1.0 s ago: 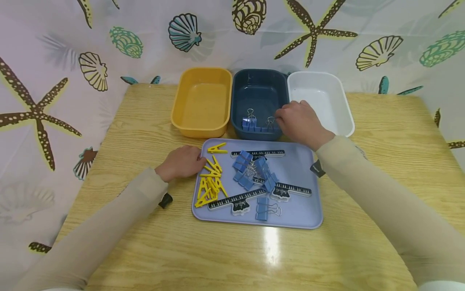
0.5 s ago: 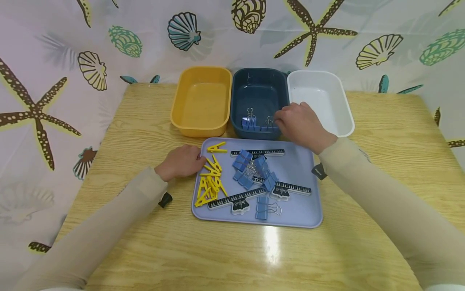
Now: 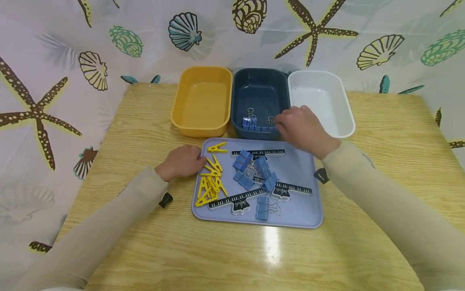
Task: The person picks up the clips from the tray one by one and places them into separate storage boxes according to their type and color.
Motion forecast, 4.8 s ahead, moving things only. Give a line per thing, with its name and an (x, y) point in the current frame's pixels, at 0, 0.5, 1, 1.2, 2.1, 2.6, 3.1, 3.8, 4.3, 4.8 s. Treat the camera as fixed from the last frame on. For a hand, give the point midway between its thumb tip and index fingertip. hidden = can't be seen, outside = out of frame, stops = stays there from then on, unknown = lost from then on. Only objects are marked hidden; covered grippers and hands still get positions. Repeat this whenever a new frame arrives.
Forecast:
right hand: (276, 125) (276, 128) (275, 134) (274, 136) (266, 157) (263, 166) (262, 170) (261, 170) (267, 171) (268, 169)

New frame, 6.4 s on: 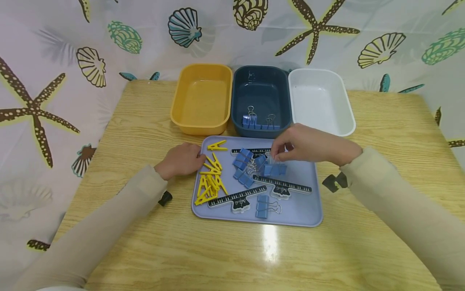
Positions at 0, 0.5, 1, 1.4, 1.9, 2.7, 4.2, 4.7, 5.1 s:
blue binder clip: (275, 169) (276, 162) (279, 156) (278, 150) (277, 143) (277, 131) (277, 112) (277, 108) (275, 106)
right hand: (274, 160) (275, 155) (278, 147) (279, 142) (280, 136) (280, 125) (280, 106) (279, 103) (278, 101)

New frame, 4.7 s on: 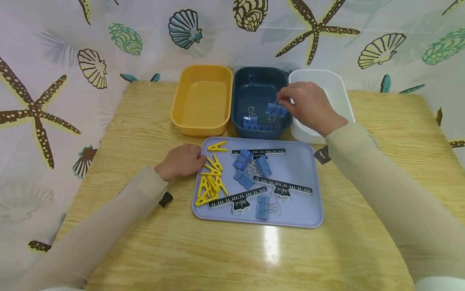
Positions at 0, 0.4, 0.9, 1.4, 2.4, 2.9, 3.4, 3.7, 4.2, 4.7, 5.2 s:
blue binder clip: (277, 109) (276, 107) (275, 106) (273, 108) (271, 117) (270, 121) stops
right hand: (279, 104) (278, 101) (277, 100) (274, 101) (272, 106) (272, 110) (271, 111) (270, 111) (271, 111) (272, 109) (272, 105)

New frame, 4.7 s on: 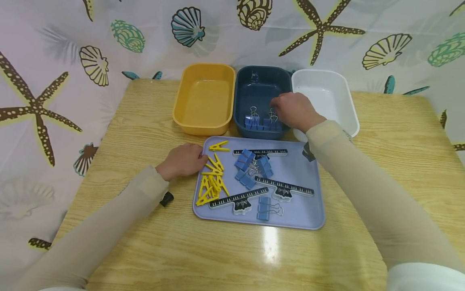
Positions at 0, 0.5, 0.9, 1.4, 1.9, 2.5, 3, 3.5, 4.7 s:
right hand: (274, 109) (274, 105) (272, 105) (273, 109) (272, 114) (270, 122) (268, 132) (266, 142) (259, 171)

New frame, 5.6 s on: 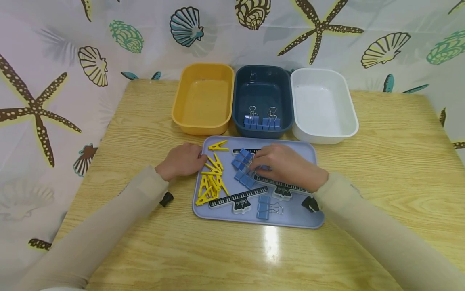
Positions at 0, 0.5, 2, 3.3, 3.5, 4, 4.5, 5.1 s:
blue binder clip: (245, 179) (248, 176) (266, 165) (295, 158) (296, 158) (295, 156) (293, 153) (285, 146)
right hand: (254, 171) (255, 169) (272, 154) (288, 149) (289, 148) (287, 145) (285, 141) (282, 136)

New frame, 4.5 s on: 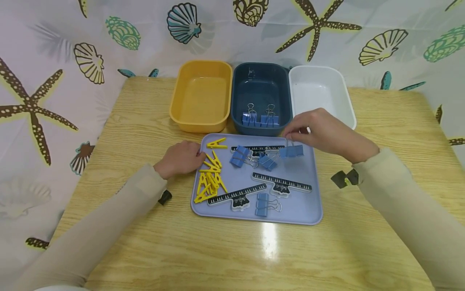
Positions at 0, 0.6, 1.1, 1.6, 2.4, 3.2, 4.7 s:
blue binder clip: (291, 150) (284, 143) (281, 141) (279, 139) (276, 134) (273, 127) (268, 119)
right hand: (284, 139) (280, 134) (278, 129) (277, 128) (276, 123) (273, 117) (268, 110)

